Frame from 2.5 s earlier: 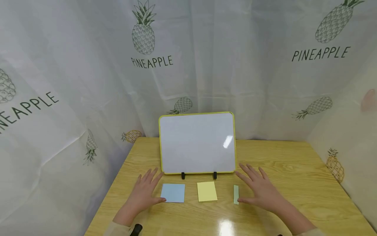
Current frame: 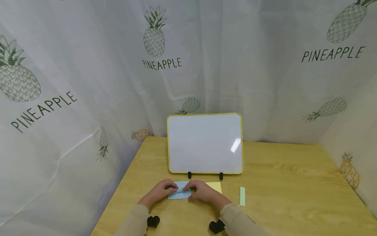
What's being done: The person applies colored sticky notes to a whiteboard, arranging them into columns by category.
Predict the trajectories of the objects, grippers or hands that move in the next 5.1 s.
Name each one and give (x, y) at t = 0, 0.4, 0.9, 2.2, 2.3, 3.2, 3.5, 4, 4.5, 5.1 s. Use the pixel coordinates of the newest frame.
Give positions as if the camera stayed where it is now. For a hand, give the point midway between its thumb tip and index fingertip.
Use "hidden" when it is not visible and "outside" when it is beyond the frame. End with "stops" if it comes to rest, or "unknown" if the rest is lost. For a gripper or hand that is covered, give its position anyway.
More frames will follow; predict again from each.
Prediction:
blue sticky note: (181, 187) (180, 186) (181, 183) (185, 180) (185, 179) (186, 177) (186, 176) (187, 174) (192, 173) (194, 166)
right hand: (186, 198) (186, 195) (187, 192) (191, 180) (191, 180) (192, 174) (192, 173) (194, 171) (199, 169) (201, 163)

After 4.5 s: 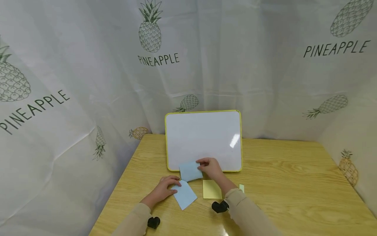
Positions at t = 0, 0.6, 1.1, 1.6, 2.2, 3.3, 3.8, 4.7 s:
blue sticky note: (190, 171) (193, 165) (192, 160) (188, 152) (182, 137) (177, 124) stops
left hand: (180, 192) (180, 187) (177, 171) (177, 153) (173, 143) (168, 125) stops
right hand: (198, 167) (200, 161) (202, 156) (201, 151) (193, 141) (185, 127) stops

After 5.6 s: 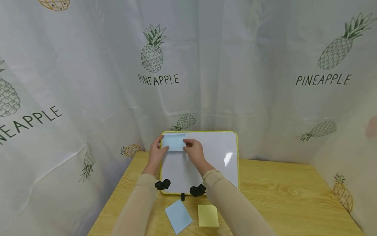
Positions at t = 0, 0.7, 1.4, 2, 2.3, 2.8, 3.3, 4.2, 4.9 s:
left hand: (165, 142) (165, 142) (166, 142) (168, 142) (170, 142) (176, 142) (183, 142) (188, 167) (182, 201)
right hand: (183, 146) (183, 146) (187, 147) (198, 166) (204, 176) (214, 192) (221, 202) (218, 210) (199, 209)

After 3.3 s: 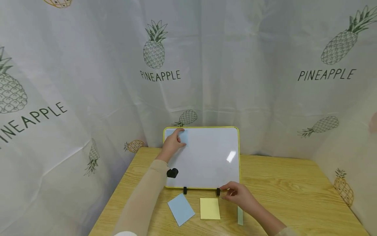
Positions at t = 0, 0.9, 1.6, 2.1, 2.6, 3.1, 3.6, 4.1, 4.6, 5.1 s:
blue sticky note pad: (181, 209) (181, 209) (181, 209) (181, 210) (183, 209) (183, 210) (182, 213) (182, 214) (183, 217) (183, 220)
left hand: (185, 138) (190, 162) (184, 195) (181, 213) (180, 217) (180, 216) (178, 220) (178, 220) (178, 219) (178, 216)
right hand: (222, 196) (219, 203) (200, 203) (189, 215) (186, 218) (185, 222) (186, 230) (187, 230) (187, 226) (189, 222)

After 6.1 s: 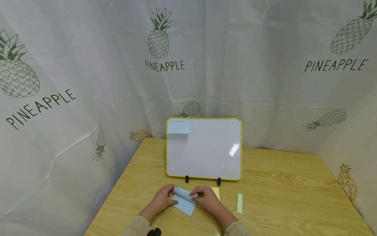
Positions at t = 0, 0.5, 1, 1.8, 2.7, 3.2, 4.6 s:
blue sticky note pad: (185, 205) (185, 204) (186, 204) (187, 204) (187, 203) (187, 204) (184, 195)
blue sticky note: (184, 195) (188, 188) (189, 187) (191, 188) (190, 183) (189, 180) (192, 169)
left hand: (178, 201) (179, 198) (180, 198) (181, 197) (180, 197) (180, 197) (179, 180)
right hand: (191, 201) (196, 193) (198, 191) (199, 189) (197, 182) (195, 175) (204, 168)

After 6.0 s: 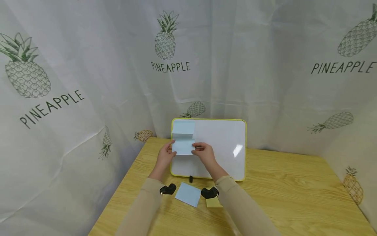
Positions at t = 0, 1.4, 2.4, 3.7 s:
left hand: (175, 147) (174, 145) (176, 144) (187, 145)
right hand: (192, 150) (191, 149) (195, 156) (214, 188)

